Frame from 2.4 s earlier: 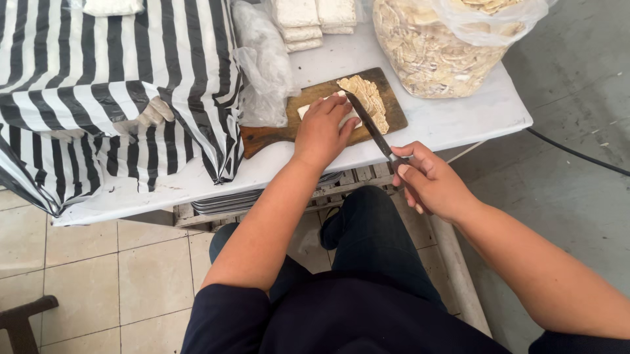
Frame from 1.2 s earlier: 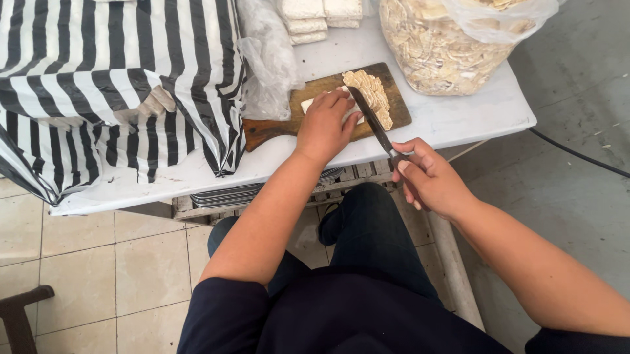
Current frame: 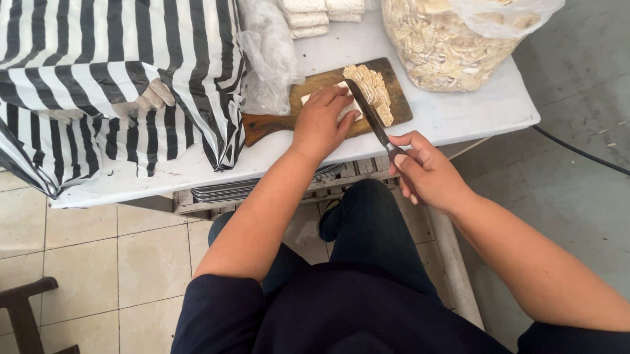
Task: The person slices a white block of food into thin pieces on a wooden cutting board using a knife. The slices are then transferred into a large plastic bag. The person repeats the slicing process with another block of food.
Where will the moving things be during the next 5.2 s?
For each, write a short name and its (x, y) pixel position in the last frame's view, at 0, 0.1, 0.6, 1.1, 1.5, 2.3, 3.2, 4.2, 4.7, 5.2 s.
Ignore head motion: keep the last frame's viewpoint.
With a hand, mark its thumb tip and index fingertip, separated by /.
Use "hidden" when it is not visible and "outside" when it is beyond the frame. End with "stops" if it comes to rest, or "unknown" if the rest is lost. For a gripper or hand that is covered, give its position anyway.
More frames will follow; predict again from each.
knife with dark blade and brown handle: (385, 139) (385, 139) (372, 131) (382, 136) (368, 128) (381, 140) (381, 136) (381, 137) (374, 137) (381, 148)
right hand: (398, 160)/(388, 143) (396, 159)/(387, 142) (383, 148)/(375, 134) (398, 154)/(388, 139) (379, 143)/(371, 129) (394, 158)/(384, 143) (391, 152)/(384, 137) (393, 154)/(385, 138) (388, 153)/(379, 139) (395, 165)/(386, 151)

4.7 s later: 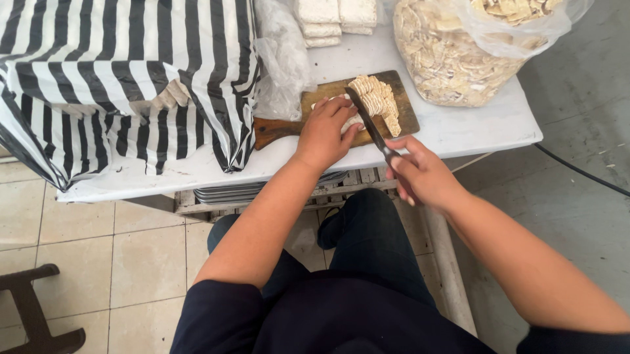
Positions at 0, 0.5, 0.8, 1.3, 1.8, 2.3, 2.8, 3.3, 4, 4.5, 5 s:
knife with dark blade and brown handle: (381, 145) (387, 156) (386, 148) (371, 134) (383, 145) (372, 141) (382, 149) (381, 149) (384, 156) (383, 149) (375, 144)
right hand: (394, 161)/(386, 147) (400, 173)/(392, 159) (400, 166)/(391, 151) (379, 151)/(373, 136) (397, 164)/(389, 149) (382, 155)/(374, 141) (394, 164)/(386, 151) (394, 166)/(385, 151) (399, 173)/(389, 160) (396, 165)/(387, 150) (388, 160)/(378, 146)

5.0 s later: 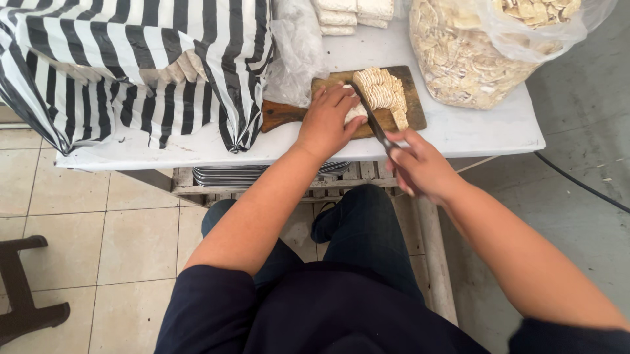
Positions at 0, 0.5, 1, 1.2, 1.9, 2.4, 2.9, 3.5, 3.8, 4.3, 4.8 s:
knife with dark blade and brown handle: (383, 137) (393, 139) (388, 138) (377, 126) (393, 140) (375, 129) (391, 142) (376, 132) (393, 156) (392, 141) (372, 128)
right hand: (394, 153)/(386, 139) (404, 152)/(395, 138) (402, 153)/(392, 138) (389, 142)/(380, 128) (406, 155)/(398, 140) (386, 144)/(377, 131) (401, 156)/(392, 142) (387, 145)/(379, 132) (410, 175)/(400, 160) (405, 158)/(396, 144) (382, 142)/(375, 129)

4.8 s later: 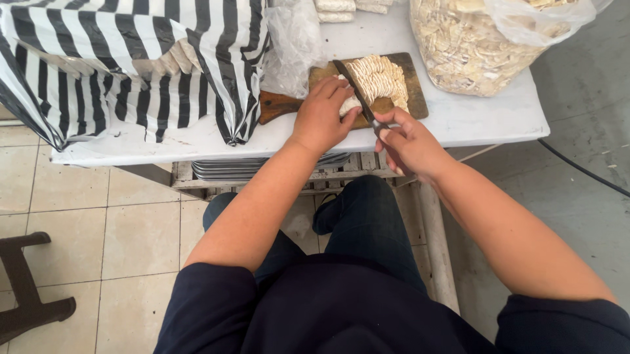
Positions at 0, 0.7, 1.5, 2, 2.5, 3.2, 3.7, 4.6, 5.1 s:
knife with dark blade and brown handle: (371, 118) (389, 130) (373, 123) (386, 140) (385, 134) (391, 145) (385, 134) (386, 133) (370, 120)
right hand: (382, 132)/(374, 118) (403, 146)/(394, 132) (385, 140)/(378, 124) (400, 156)/(390, 141) (398, 149)/(388, 135) (407, 162)/(396, 148) (396, 150)/(387, 136) (398, 149)/(389, 134) (380, 134)/(371, 120)

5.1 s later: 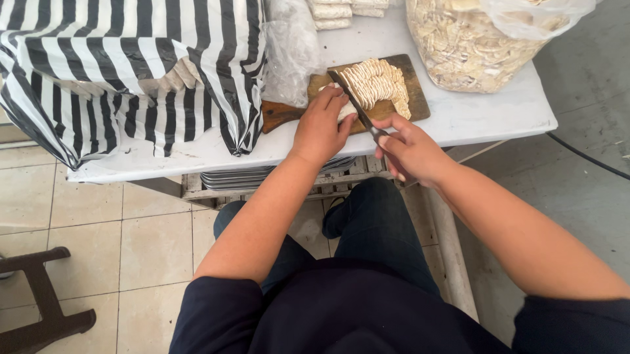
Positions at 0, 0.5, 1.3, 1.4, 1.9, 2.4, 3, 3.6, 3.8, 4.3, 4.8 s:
knife with dark blade and brown handle: (370, 126) (389, 145) (370, 126) (379, 138) (388, 139) (414, 145) (419, 129) (431, 128) (433, 128) (429, 131) (380, 126)
left hand: (352, 117)/(346, 99) (353, 117)/(347, 98) (351, 118)/(346, 98) (351, 117)/(345, 98) (352, 115)/(345, 97) (355, 116)/(348, 80) (376, 120)/(350, 48) (390, 112)/(405, 109) (396, 109)/(401, 106) (387, 71)/(387, 59) (339, 115)/(325, 71)
right hand: (381, 139)/(371, 125) (403, 161)/(393, 148) (380, 140)/(370, 125) (393, 155)/(383, 141) (401, 154)/(390, 138) (432, 166)/(424, 146) (425, 150)/(426, 130) (436, 149)/(436, 128) (440, 149)/(440, 128) (436, 152)/(436, 131) (395, 149)/(387, 127)

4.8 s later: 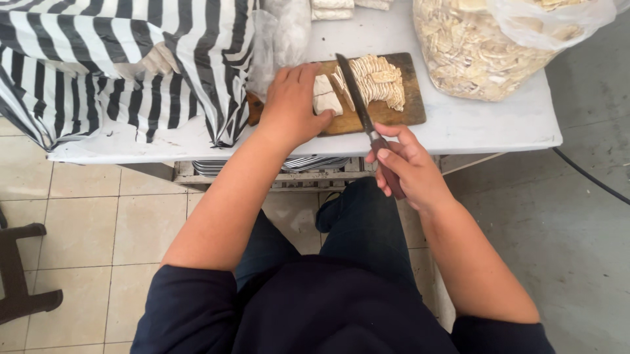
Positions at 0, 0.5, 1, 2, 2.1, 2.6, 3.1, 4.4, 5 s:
knife with dark blade and brown handle: (369, 127) (359, 125) (362, 123) (375, 125) (375, 129) (372, 132) (372, 131) (377, 139) (364, 122)
white block of tempeh: (326, 96) (328, 98) (331, 97) (342, 96) stops
left hand: (329, 111)/(317, 64) (331, 121)/(325, 79) (333, 118)/(333, 85) (346, 114)/(343, 88) stops
right hand: (382, 152)/(377, 128) (370, 143)/(364, 124) (372, 142)/(367, 122) (388, 145)/(380, 123) (386, 148)/(378, 125) (386, 152)/(376, 131) (387, 150)/(375, 130) (392, 159)/(381, 139) (376, 138)/(366, 121)

